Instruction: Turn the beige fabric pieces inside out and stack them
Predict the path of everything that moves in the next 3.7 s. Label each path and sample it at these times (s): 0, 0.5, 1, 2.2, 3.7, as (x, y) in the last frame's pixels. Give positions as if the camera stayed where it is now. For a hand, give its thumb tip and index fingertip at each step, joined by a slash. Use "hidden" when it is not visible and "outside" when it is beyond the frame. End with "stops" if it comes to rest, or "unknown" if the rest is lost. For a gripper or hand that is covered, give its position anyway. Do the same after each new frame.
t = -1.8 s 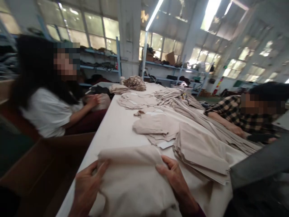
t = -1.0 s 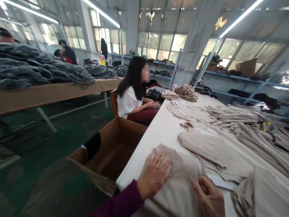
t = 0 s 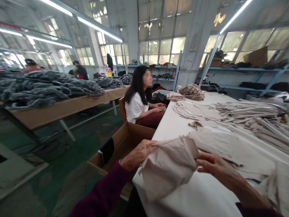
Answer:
beige fabric piece: (169, 166) (157, 163) (162, 164) (184, 187) (183, 203)
left hand: (160, 146)/(167, 147) (145, 141)/(142, 145) (151, 139)/(151, 141) (178, 149)/(174, 160) (191, 185)/(195, 180)
right hand: (198, 159)/(194, 161) (184, 175)/(178, 175) (183, 162)/(179, 166) (200, 185)/(190, 176) (199, 174)/(200, 177)

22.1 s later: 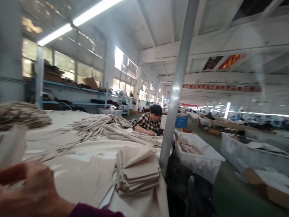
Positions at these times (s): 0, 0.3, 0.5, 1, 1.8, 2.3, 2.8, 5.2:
beige fabric piece: hidden outside outside outside (9, 209) (24, 208) (11, 216) hidden

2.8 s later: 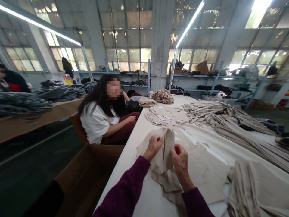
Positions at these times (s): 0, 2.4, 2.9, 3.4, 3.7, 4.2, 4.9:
beige fabric piece: (162, 151) hidden (176, 161) (166, 163) (170, 156) (175, 155) (171, 150)

